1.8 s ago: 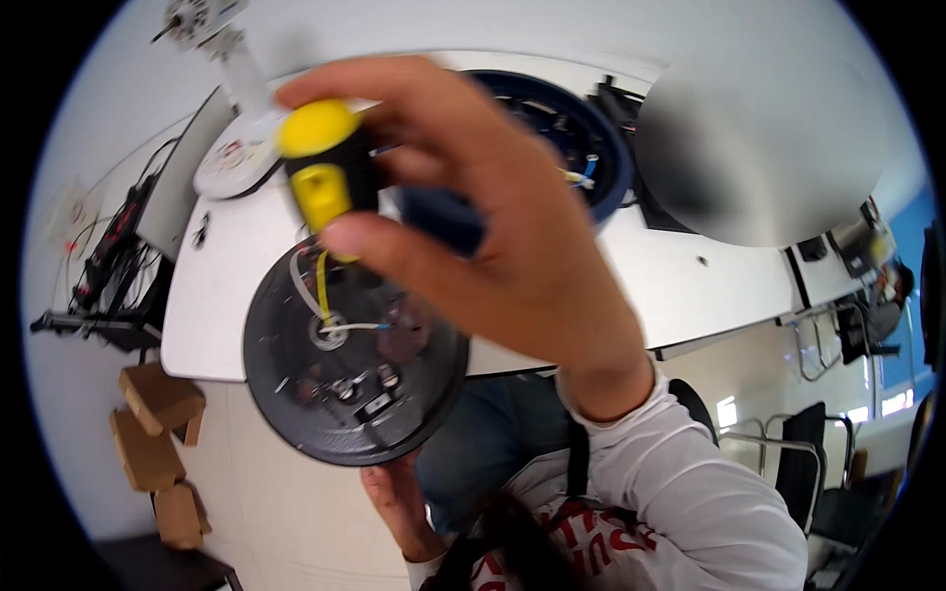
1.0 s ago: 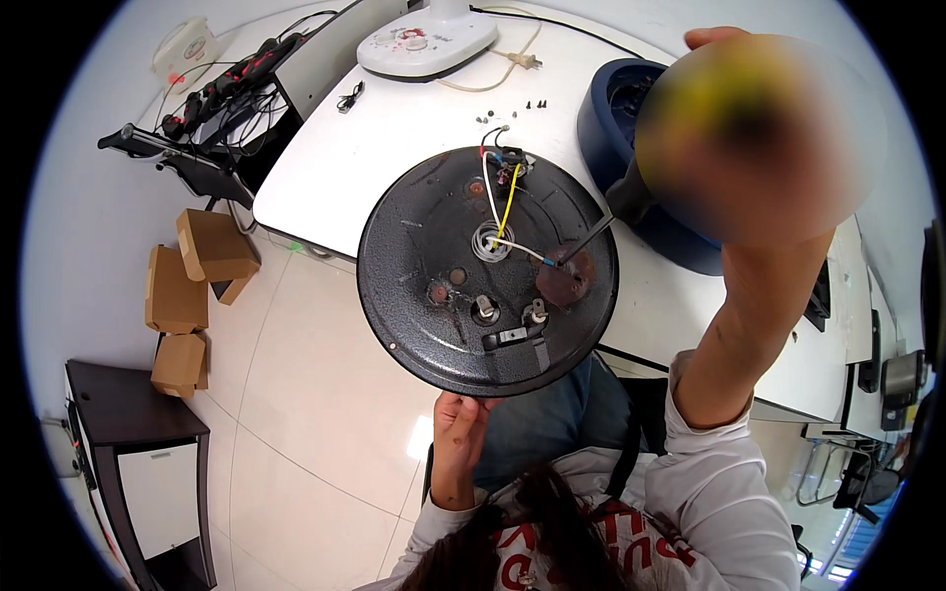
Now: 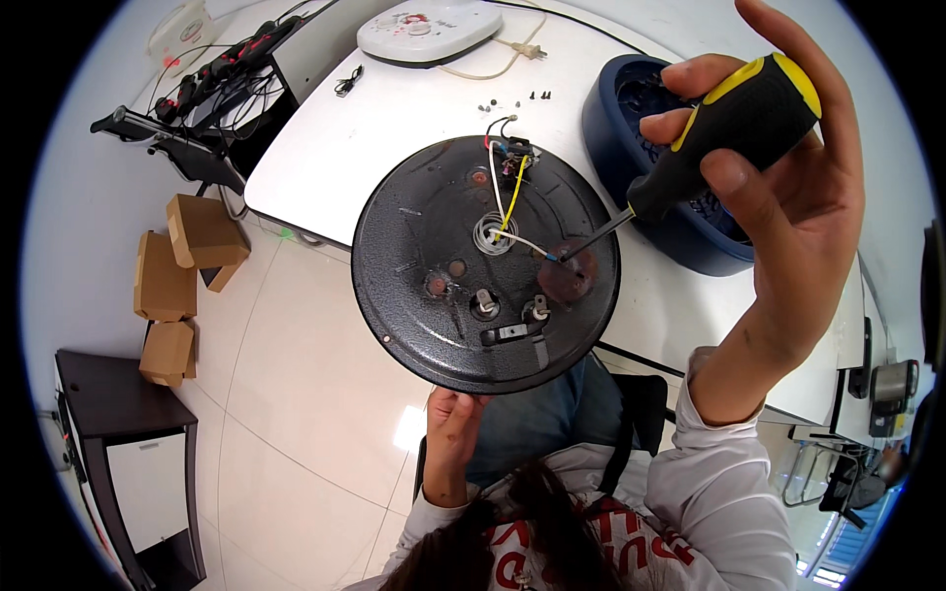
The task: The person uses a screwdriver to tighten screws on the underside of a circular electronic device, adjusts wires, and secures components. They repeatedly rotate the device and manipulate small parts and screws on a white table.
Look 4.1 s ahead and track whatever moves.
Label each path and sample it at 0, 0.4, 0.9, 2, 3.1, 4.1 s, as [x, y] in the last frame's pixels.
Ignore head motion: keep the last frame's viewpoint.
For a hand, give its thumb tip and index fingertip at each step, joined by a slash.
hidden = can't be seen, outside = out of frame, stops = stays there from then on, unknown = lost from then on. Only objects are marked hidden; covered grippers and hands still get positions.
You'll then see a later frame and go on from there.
yellow and black screwdriver: [673, 180] [669, 178] [660, 167] [718, 150] hidden [741, 359]
left hand: [461, 399]/[471, 358] [461, 398]/[472, 359] [467, 399]/[479, 363] [482, 378]/[493, 348] [490, 386]/[501, 353] [396, 363]/[410, 331]
right hand: [656, 167]/[750, 12] [617, 142]/[754, 14] [615, 88]/outside [734, 78]/[783, 52] unknown

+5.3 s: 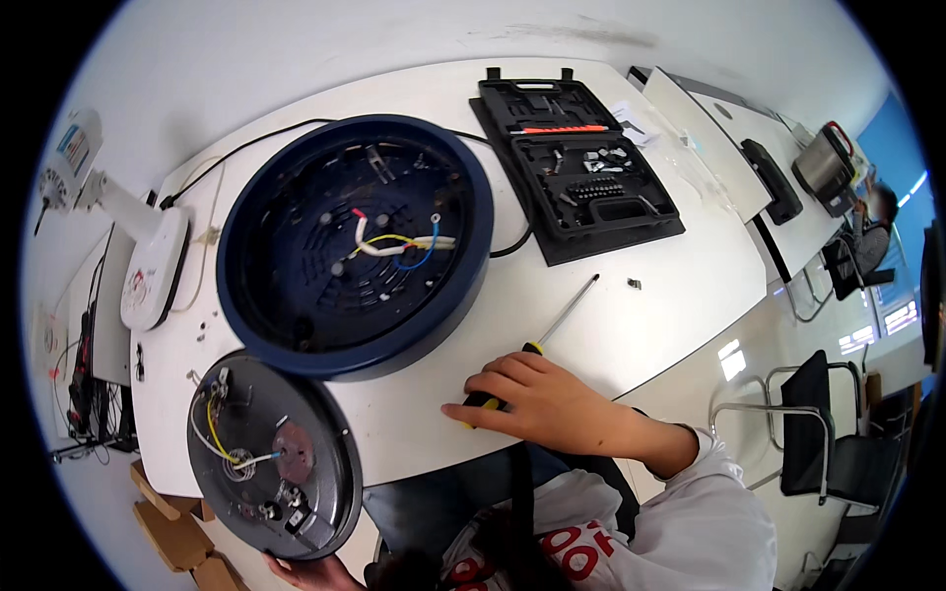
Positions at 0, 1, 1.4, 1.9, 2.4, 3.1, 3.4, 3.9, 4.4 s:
round black metal plate with wires: [272, 457] [254, 509] [251, 511] [247, 536] [302, 536] [271, 459] [271, 458] [286, 447] [301, 440]
small metal screw: hidden hidden hidden hidden hidden [374, 330] [245, 423] [214, 416] [223, 409]
left hand: [263, 551]/[258, 522] [241, 557]/[238, 534] [244, 563]/[239, 537] [251, 583]/[242, 559] [264, 569]/[263, 539] [302, 536]/[297, 499] [315, 543]/[304, 500] [327, 553]/[334, 505] [356, 560]/[342, 505]
right hand: [499, 413]/[451, 409] [674, 240]/[666, 215] [642, 196]/[629, 173] [580, 232]/[577, 224] [573, 209]/[571, 198] [388, 325]/[369, 325] [251, 417]/[232, 418] [215, 411]/[206, 408] [224, 400]/[215, 405]

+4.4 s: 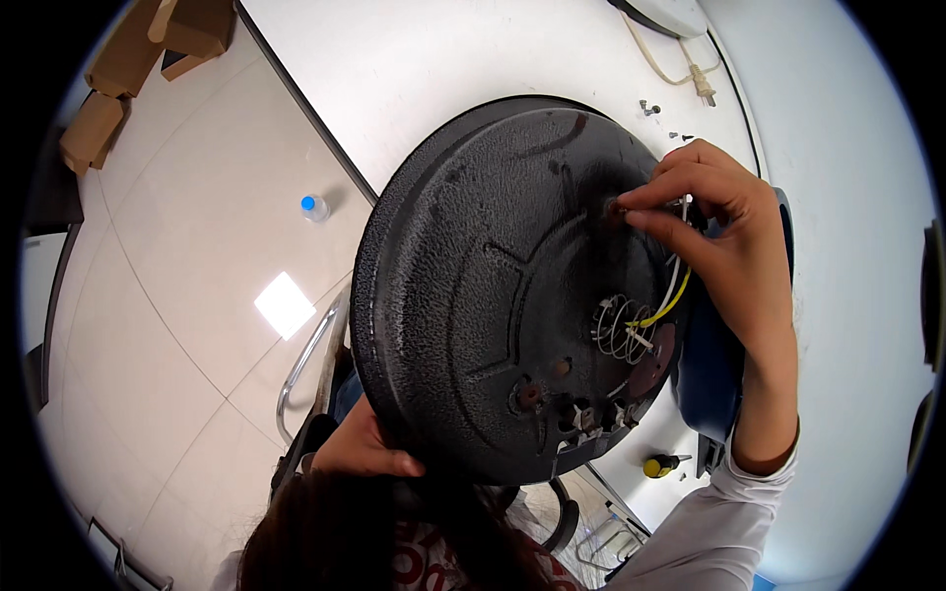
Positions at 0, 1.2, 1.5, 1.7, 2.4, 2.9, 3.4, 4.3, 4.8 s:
round black metal plate with wires: [520, 290] [537, 320] [531, 315] [523, 313] [529, 317] [525, 320] [511, 288] [526, 304] [526, 297]
small metal screw: [621, 211] hidden hidden hidden hidden hidden hidden [495, 482] [506, 476]
left hand: [421, 472]/[424, 365] [394, 458]/[415, 333] [456, 424]/[441, 328] [464, 405]/[449, 313] [478, 396]/[460, 310] [473, 381]/[458, 306] [446, 343]/[436, 286] unknown
right hand: [647, 224]/[640, 206] [603, 134]/[597, 122] [541, 133]/[536, 118] [530, 137]/[520, 119] [560, 120]/[537, 107] [574, 124]/[554, 110] [649, 447]/[670, 456] [493, 486]/[496, 474] [499, 481]/[502, 467]

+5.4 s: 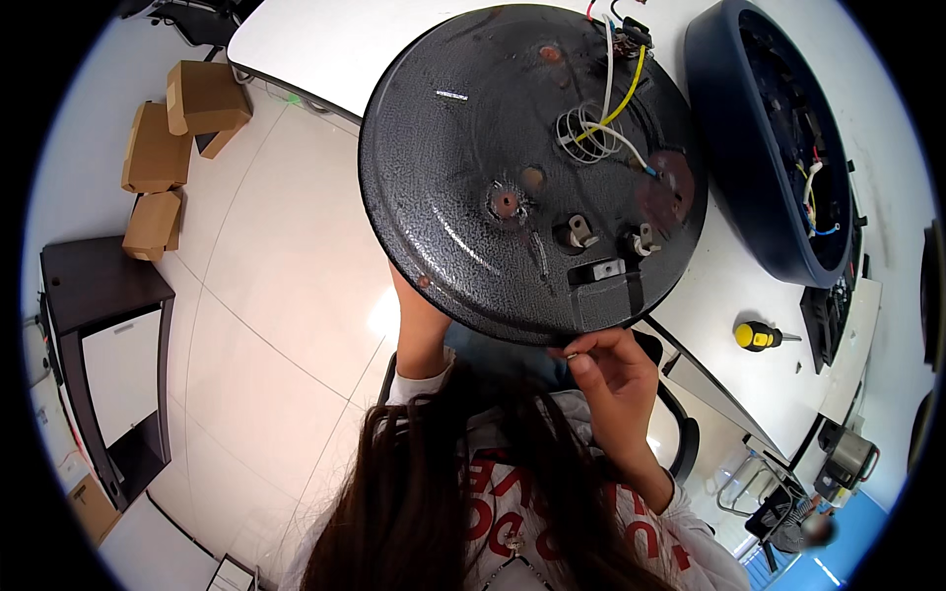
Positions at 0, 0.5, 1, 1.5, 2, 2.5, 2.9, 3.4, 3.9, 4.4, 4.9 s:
small metal screw: [571, 356] [578, 358] [582, 357] [568, 248] [530, 204] [538, 201] [530, 200] [530, 202] stops
right hand: [566, 364]/[568, 343] [570, 367]/[575, 349] [575, 366]/[582, 348] [587, 272]/[590, 250] [557, 216]/[551, 198] [570, 219]/[552, 195] [575, 232]/[549, 193] [559, 216]/[546, 192] [565, 213]/[546, 189] [559, 215]/[550, 189] [557, 209]/[547, 194]

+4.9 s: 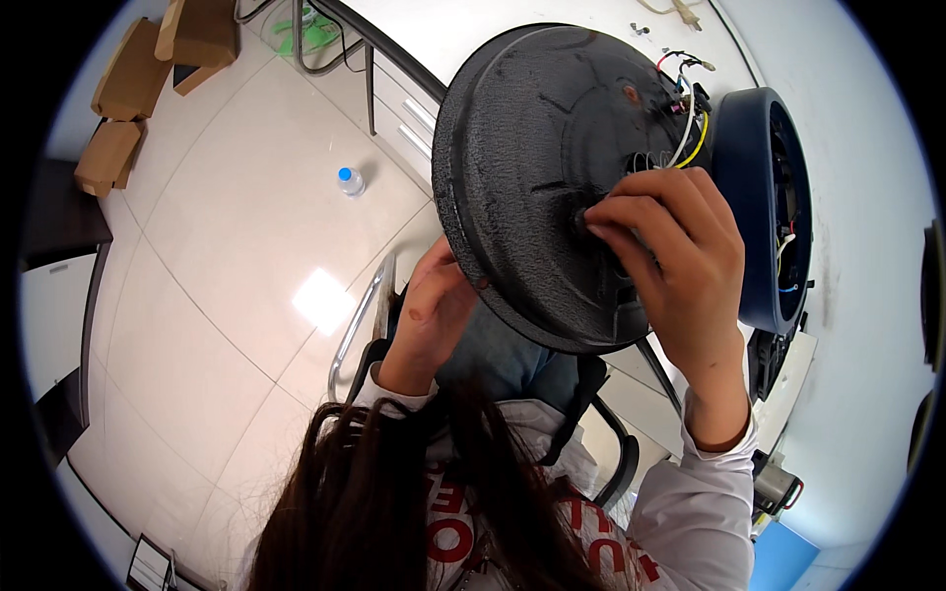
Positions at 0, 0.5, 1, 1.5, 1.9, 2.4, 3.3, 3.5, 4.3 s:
left hand: [458, 274]/[487, 236] [455, 271]/[484, 240] [457, 270]/[482, 237] [456, 268]/[480, 237] [450, 268]/[474, 245] [449, 278]/[496, 231] [456, 300]/[467, 195] [457, 306]/[465, 196] [514, 327]/[520, 261]
right hand: [611, 231]/[615, 217] [616, 233]/[619, 214] [613, 229]/[619, 214] [620, 223]/[618, 209] [628, 217]/[631, 204] [649, 252]/[618, 220] [643, 280]/[619, 232] [631, 279]/[610, 232] [622, 243]/[624, 228]

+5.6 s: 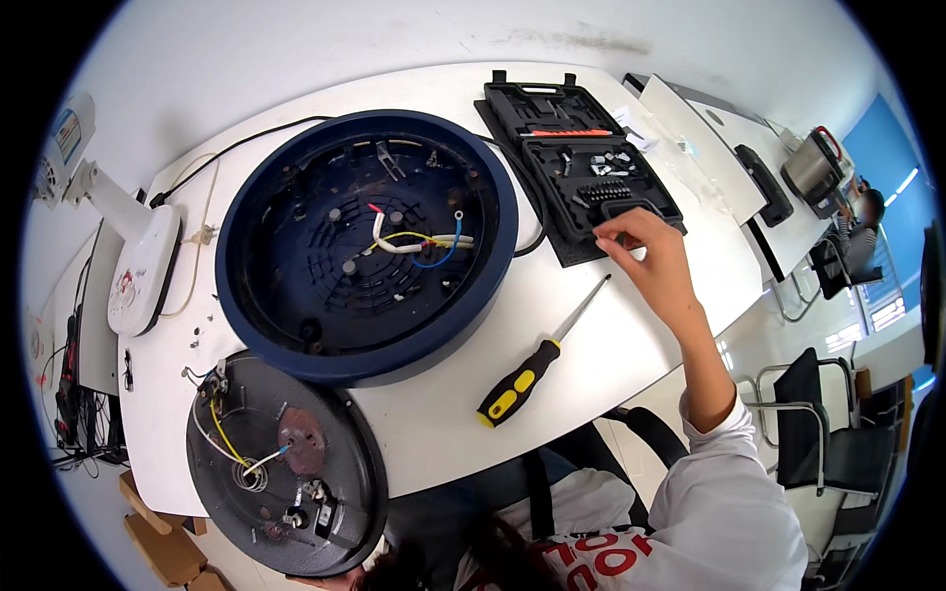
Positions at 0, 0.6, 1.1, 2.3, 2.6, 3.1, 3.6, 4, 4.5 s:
round black metal plate with wires: [287, 465] [316, 451] [328, 449] [288, 470] [295, 456] [290, 468] [279, 480] [278, 481] [274, 486]
small metal screw: hidden hidden hidden [549, 176] [484, 240] [316, 539] [280, 520] stops
left hand: [281, 558]/[276, 524] [310, 581]/[307, 530] [326, 573]/[329, 529] [291, 576]/[284, 539] [298, 580]/[290, 537] [312, 565]/[304, 523] [315, 560]/[306, 516] [316, 559]/[308, 515] [311, 567]/[310, 520]
right hand: [603, 242]/[603, 230] [593, 203]/[581, 197] [591, 127]/[586, 119] [564, 178]/[567, 177] [495, 252]/[478, 231] [328, 527]/[302, 528] [289, 516]/[270, 513] [293, 506]/[274, 509] [289, 505]/[269, 510]

